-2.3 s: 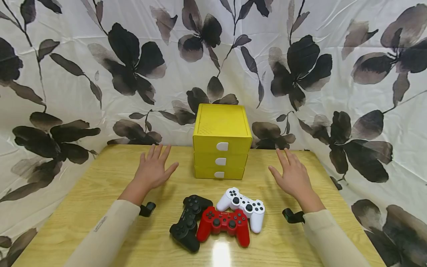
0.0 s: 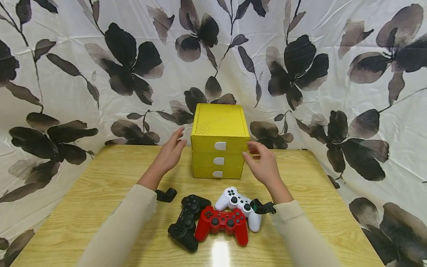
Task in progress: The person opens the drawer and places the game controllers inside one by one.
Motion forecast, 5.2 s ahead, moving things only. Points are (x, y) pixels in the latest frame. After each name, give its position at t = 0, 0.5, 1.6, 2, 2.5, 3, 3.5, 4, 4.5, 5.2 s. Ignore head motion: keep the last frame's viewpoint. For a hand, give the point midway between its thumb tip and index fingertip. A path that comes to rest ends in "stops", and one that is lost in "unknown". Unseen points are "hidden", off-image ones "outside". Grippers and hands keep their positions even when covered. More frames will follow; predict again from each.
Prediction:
yellow drawer with white tab: (220, 145) (220, 145) (220, 145) (221, 145) (221, 145) (221, 147) (222, 150) (223, 152) (223, 155) (223, 160)
left hand: (180, 131) (183, 130) (190, 125) (190, 125) (191, 125) stops
right hand: (238, 148) (232, 147) (220, 145) (218, 144) (218, 143) (219, 146) (220, 150) (220, 154) (221, 158) (222, 165)

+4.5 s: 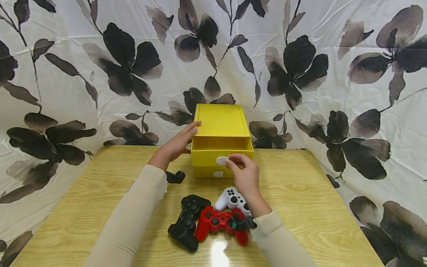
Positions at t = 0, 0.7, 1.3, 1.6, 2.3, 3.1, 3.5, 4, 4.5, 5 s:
right hand: (221, 158) (221, 166) (221, 168) (223, 174) (209, 194) (204, 213) (206, 218) (208, 217) stops

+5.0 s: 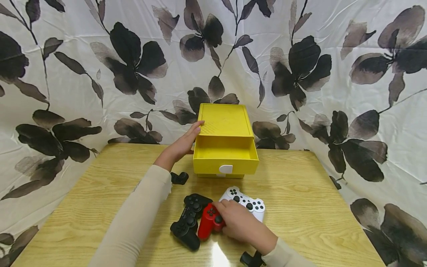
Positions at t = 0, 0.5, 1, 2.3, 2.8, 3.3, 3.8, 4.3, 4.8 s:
red game controller: (225, 219) (226, 217) (228, 210) (236, 165) (236, 150) (235, 139) (232, 136) (230, 140) (230, 141)
right hand: (213, 213) (208, 213) (210, 205) (217, 163) (217, 148) (218, 137) (217, 133) (215, 138) (215, 140)

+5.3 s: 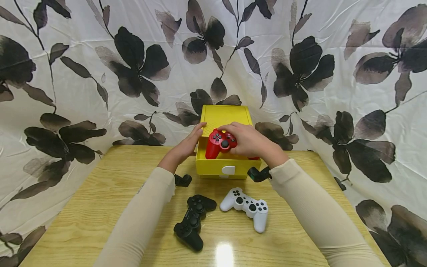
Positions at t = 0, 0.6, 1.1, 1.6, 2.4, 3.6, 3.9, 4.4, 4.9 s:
red game controller: (232, 143) (231, 146) (229, 147) (228, 149) stops
right hand: (217, 142) (217, 143) (217, 144) (218, 147) (218, 151) (219, 148) (222, 148) (226, 152) (229, 160)

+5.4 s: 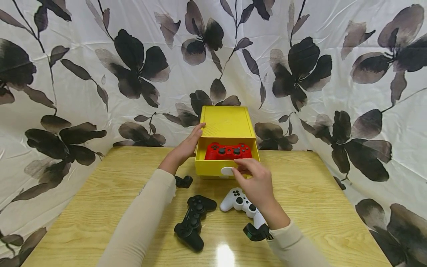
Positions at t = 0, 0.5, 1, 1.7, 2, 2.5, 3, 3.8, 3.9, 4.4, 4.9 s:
yellow drawer with white tab: (228, 162) (228, 163) (228, 163) (228, 161) (228, 160) (227, 157) (227, 153) (227, 149) stops
right hand: (227, 165) (225, 166) (223, 168) (224, 167) (224, 165) (224, 159) (224, 154) (224, 147) stops

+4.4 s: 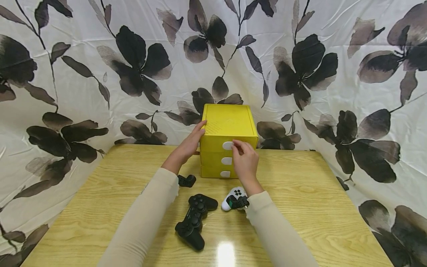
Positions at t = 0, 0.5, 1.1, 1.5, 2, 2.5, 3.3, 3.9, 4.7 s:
right hand: (226, 143) (227, 143) (228, 149) (226, 154) (224, 156) (223, 157) (223, 159) (224, 163) (224, 169)

